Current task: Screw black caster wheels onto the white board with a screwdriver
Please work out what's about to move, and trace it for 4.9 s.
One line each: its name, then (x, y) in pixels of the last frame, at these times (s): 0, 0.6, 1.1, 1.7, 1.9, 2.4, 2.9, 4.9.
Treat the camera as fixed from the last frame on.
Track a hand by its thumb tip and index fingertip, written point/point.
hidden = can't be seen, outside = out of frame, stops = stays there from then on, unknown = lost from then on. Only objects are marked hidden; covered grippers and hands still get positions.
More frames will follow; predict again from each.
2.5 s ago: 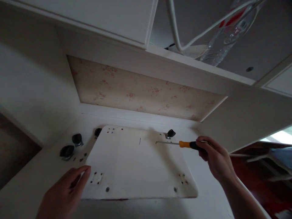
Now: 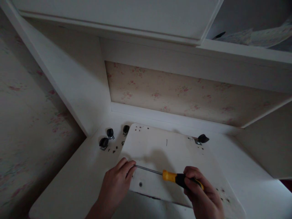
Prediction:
yellow and black screwdriver: (170, 176) (172, 179) (192, 178) (228, 163) (222, 158) (223, 158) (222, 157) hidden
black caster wheel: (202, 139) (202, 139) (202, 139) (202, 139) (202, 139) (201, 135) (199, 137) (94, 156)
left hand: (133, 167)/(136, 164) (115, 148)/(116, 147) (118, 146)/(118, 145) (164, 149)/(162, 148) (181, 148)/(179, 149) (195, 138)/(193, 138) (196, 139)/(194, 137) (85, 177)/(87, 171)
right hand: (187, 179)/(188, 179) (190, 181)/(190, 181) (213, 186)/(208, 178) (244, 173)/(237, 170) (238, 168)/(229, 164) (239, 166)/(228, 163) (238, 164)/(226, 161) unknown

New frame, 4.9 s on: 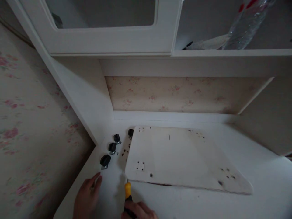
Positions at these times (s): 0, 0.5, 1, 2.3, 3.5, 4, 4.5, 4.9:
white board: (176, 153) (176, 153) (182, 147) (160, 127) (155, 127) stops
left hand: (101, 178)/(101, 175) (120, 179)/(121, 176) (137, 147)/(140, 152) (127, 131)/(127, 137) unknown

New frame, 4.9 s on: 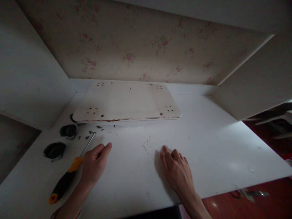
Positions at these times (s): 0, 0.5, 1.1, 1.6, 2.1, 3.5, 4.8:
right hand: (163, 156)/(163, 147) (164, 153)/(164, 161) (146, 136)/(146, 145) (142, 143)/(139, 144) (148, 136)/(140, 135) (145, 139)/(152, 149) (145, 139)/(151, 150)

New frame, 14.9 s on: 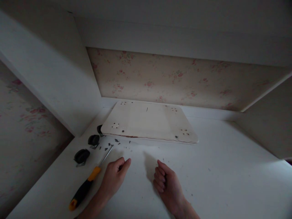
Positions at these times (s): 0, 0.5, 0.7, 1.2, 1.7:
left hand: (130, 160)/(120, 171) (130, 160)/(120, 171) (130, 159)/(120, 170) (132, 161)/(122, 171) (98, 134)/(98, 134)
right hand: (159, 161)/(163, 175) (159, 161)/(163, 174) (159, 159)/(161, 173) (160, 160)/(156, 160) (179, 146)/(179, 145)

